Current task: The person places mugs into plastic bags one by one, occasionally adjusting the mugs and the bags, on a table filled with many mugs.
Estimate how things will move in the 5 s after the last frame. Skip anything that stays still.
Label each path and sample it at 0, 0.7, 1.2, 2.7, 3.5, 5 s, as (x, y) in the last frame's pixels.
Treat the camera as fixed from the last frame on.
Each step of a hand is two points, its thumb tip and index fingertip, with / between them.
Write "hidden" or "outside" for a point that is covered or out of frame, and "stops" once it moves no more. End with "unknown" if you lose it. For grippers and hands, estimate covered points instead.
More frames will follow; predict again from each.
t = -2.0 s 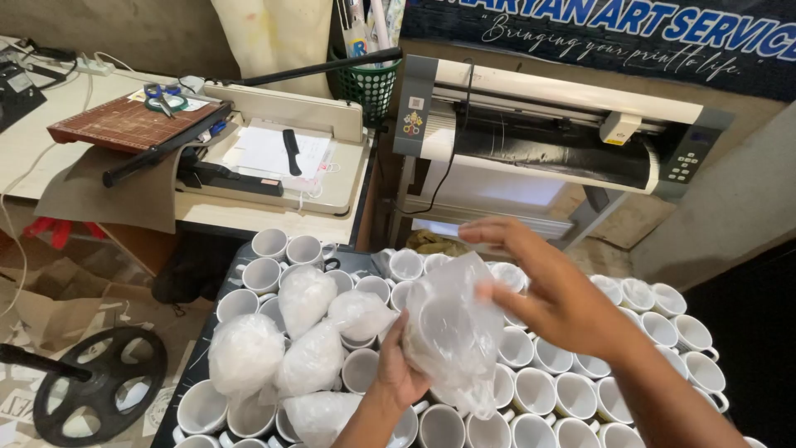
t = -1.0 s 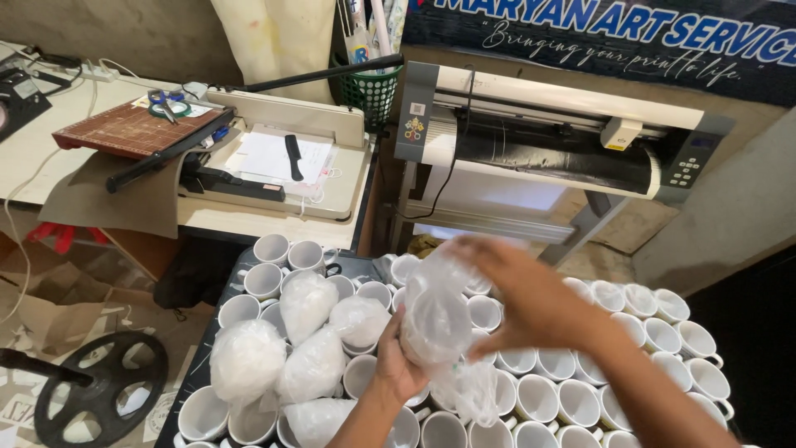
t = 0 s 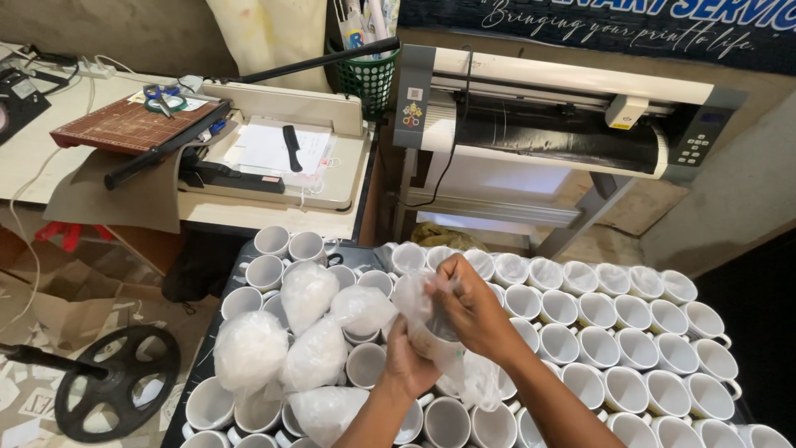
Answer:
white mug with colorful print: (432, 324) (442, 328) (451, 327) (445, 347) (421, 333) (410, 267)
clear plastic bag: (424, 309) (439, 319) (461, 297) (447, 310) (416, 332) (407, 273)
left hand: (412, 306)/(440, 294) (408, 301)/(450, 297) (421, 299)/(459, 286) (409, 326)/(443, 307) (384, 311)/(426, 308) (354, 272)/(368, 252)
right hand: (436, 289)/(439, 286) (434, 285)/(464, 290) (498, 262)/(508, 240) (557, 271)/(559, 253) (426, 290)/(422, 290) (422, 268)/(430, 251)

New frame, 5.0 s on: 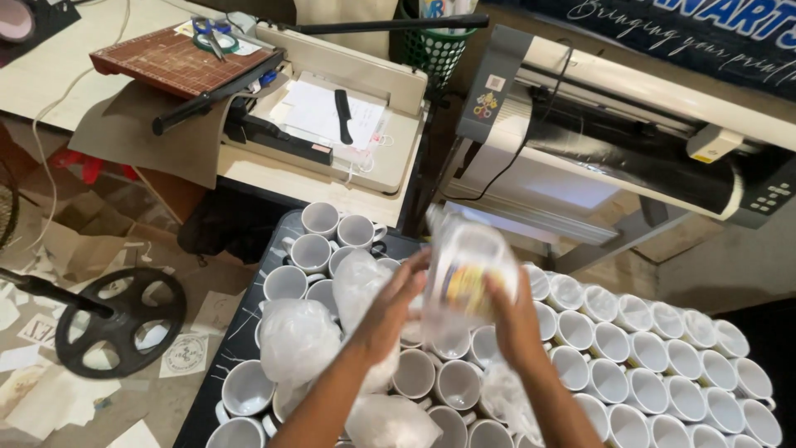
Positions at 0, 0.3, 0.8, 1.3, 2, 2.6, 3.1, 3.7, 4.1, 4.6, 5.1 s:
white mug with colorful print: (470, 276) (444, 217) (405, 241) (406, 250) (420, 261) (429, 254) stops
clear plastic bag: (465, 281) (440, 223) (402, 240) (403, 248) (421, 259) (428, 252) stops
clear plastic bag: (507, 398) (507, 398) (507, 398) (507, 398) (507, 398) (507, 398) (512, 404) (531, 401) (541, 380) (528, 411) (498, 376)
left hand: (420, 276)/(429, 252) (420, 271)/(416, 256) (387, 258)/(384, 245) (395, 247)/(395, 241) (398, 266)/(400, 260) (387, 253)/(390, 238) (445, 374)/(453, 354) (492, 370)/(488, 355) (507, 361)/(495, 343) (520, 379)/(518, 365) (495, 414)/(504, 409)
right hand: (489, 282)/(493, 262) (450, 210)/(464, 205) (402, 255)/(413, 225) (397, 264)/(413, 239) (457, 255)/(454, 257) (460, 258)/(459, 244) (528, 387)/(554, 356) (605, 392)/(583, 392) (613, 383)/(601, 389) (563, 417)/(588, 401) (525, 423)/(544, 347)

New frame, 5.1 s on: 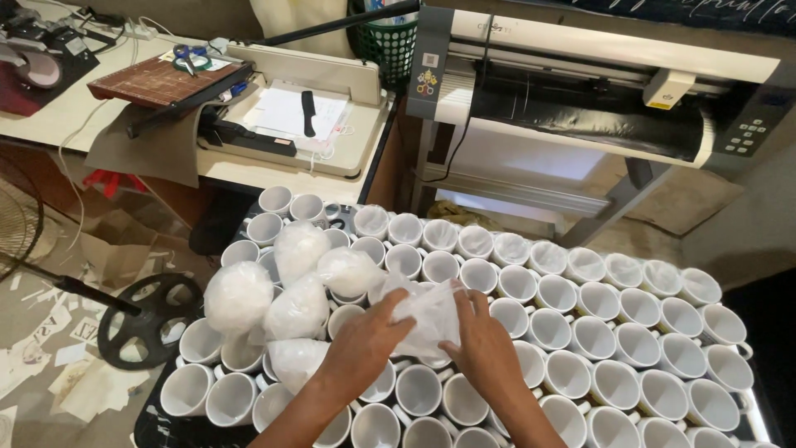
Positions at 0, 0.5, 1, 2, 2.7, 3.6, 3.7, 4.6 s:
clear plastic bag: (425, 316) (420, 304) (447, 322) (436, 331) (487, 355) (417, 238) (396, 232) (339, 206)
crumpled clear plastic bag: hidden hidden hidden (464, 356) hidden (442, 338) stops
left hand: (398, 337)/(406, 331) (369, 310)/(386, 271) (426, 349)/(422, 285) (405, 329)/(404, 329) (452, 360)/(446, 363) (368, 247)/(369, 235) (347, 231)/(353, 223) (282, 195)/(299, 171)
right hand: (440, 351)/(454, 280) (401, 330)/(399, 311) (454, 338)/(445, 328) (474, 358)/(463, 346) (500, 365)/(501, 350) (458, 208)/(444, 206) (431, 210)/(422, 208) (342, 222)/(348, 178)

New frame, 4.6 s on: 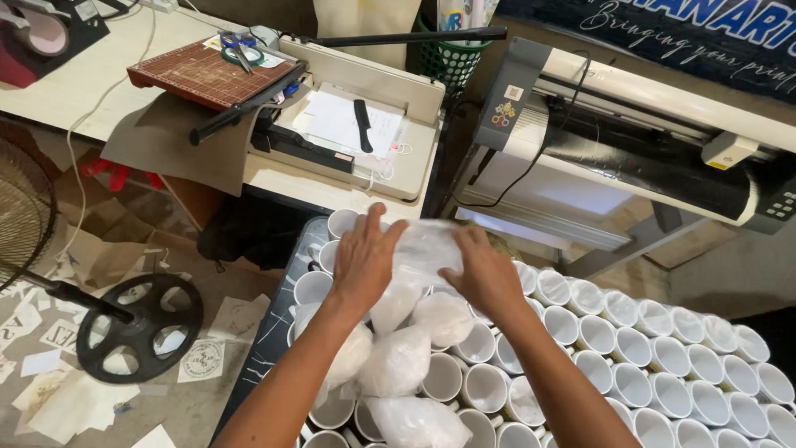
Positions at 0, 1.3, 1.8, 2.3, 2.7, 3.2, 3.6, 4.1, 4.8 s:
white mug with yellow print: hidden hidden (437, 205) (476, 305) (501, 318) (568, 343) (527, 352) (520, 319) (525, 291)
clear plastic bag: (425, 251) (353, 229) (375, 228) (476, 297) (519, 324) (508, 347) (510, 306) (548, 296) (550, 293)
left hand: (383, 244)/(405, 221) (323, 253)/(320, 222) (342, 255)/(343, 219) (462, 310)/(491, 263) (574, 400)/(613, 375) (483, 318)/(480, 311) (491, 293)/(491, 295) (522, 304)/(518, 303) (567, 377)/(570, 371)
right hand: (441, 277)/(453, 231) (378, 252)/(385, 238) (432, 213)/(460, 183) (485, 351)/(490, 320) (513, 381)/(545, 336) (620, 399)/(613, 333) (601, 384)/(547, 315) (524, 358)/(570, 306) (573, 325)/(540, 298)

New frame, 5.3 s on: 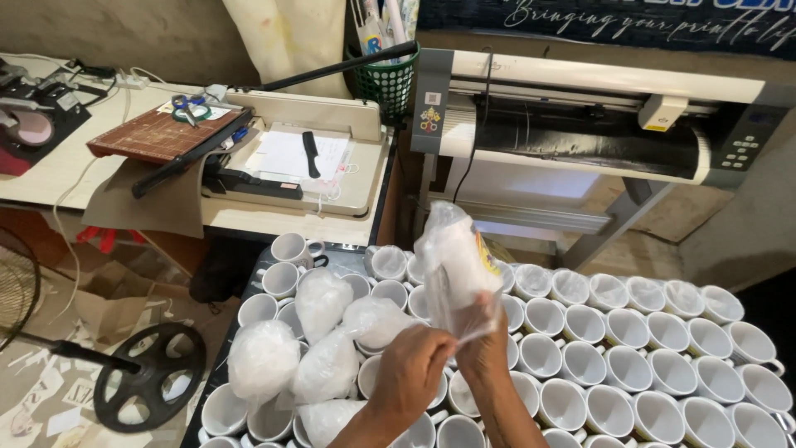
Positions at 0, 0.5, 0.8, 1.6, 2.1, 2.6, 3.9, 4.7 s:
white mug with yellow print: (461, 264) (462, 291) (431, 315) (418, 315) (424, 317) (446, 303) (435, 330) (431, 328)
clear plastic bag: (458, 271) (470, 295) (446, 323) (429, 289) (443, 281) (474, 300) (479, 341) (446, 319)
left hand: (450, 345)/(447, 343) (419, 353)/(419, 335) (412, 293)/(410, 275) (385, 298)/(422, 286) (396, 289)/(433, 283) (389, 274)/(435, 281) (422, 291)/(452, 300) (389, 310)/(426, 304)
right hand: (488, 294)/(474, 278) (457, 332)/(490, 270) (446, 374)/(446, 299) (478, 196)/(474, 190) (453, 339)/(462, 324) (455, 334)/(448, 325) (468, 381)/(453, 362) (458, 413)/(439, 351)

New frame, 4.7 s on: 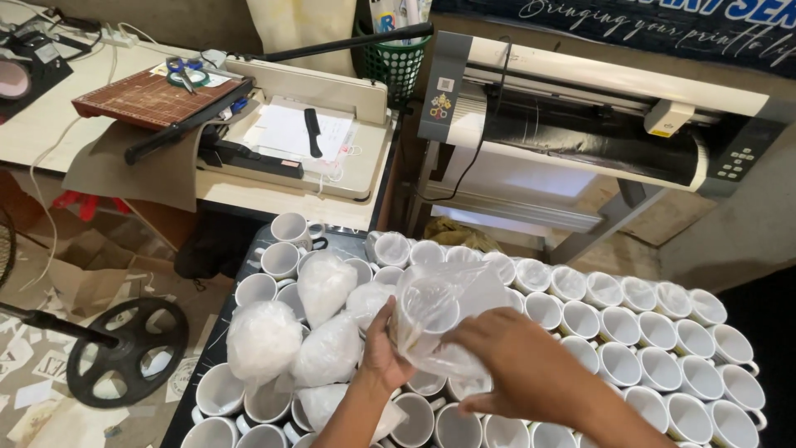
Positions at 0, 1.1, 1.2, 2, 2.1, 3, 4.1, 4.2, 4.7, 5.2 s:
white mug with yellow print: (428, 319) (437, 326) (438, 326) (438, 323) (435, 328) (444, 327) (433, 326) (434, 321) (418, 297) (421, 301)
clear plastic bag: (448, 311) (440, 307) (439, 305) (446, 316) (443, 333) (447, 319) (433, 317) (431, 313) (418, 287) (423, 292)
left hand: (388, 299)/(423, 295) (411, 295)/(440, 289) (413, 292)/(444, 287) (408, 287)/(447, 291) (414, 290)/(454, 299) (410, 294)/(450, 295) (409, 300)/(444, 296) (406, 300)/(447, 301) (381, 273)/(423, 267) (388, 266)/(426, 269)
right hand: (462, 404)/(445, 343) (449, 292)/(440, 287) (453, 287)/(447, 280) (439, 357)/(439, 261) (442, 353)/(430, 321) (467, 294)/(450, 280) (440, 295)/(435, 290) (418, 324)/(437, 323) (437, 307)/(452, 271) (459, 324)/(454, 317)

